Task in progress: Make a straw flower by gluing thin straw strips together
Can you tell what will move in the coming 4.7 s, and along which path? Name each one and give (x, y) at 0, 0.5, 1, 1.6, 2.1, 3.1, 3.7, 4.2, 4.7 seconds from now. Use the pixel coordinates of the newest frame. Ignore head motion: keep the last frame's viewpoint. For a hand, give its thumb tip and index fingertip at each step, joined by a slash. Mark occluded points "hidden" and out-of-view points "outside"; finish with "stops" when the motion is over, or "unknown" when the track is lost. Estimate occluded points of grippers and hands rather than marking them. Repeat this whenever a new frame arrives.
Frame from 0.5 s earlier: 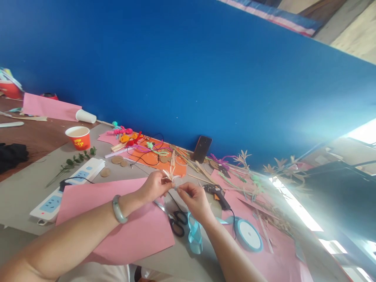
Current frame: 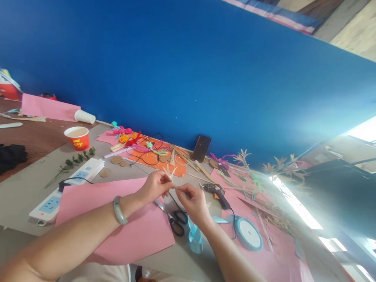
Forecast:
light blue ribbon: (195, 233) (195, 236) (195, 239) (194, 243) (194, 243) (195, 233) (197, 234) stops
left hand: (177, 183)/(170, 184) (177, 184)/(170, 183) (177, 183)/(168, 183) (177, 182)/(167, 185) (179, 182)/(168, 183) (179, 185)/(177, 184) (176, 184)/(174, 184) stops

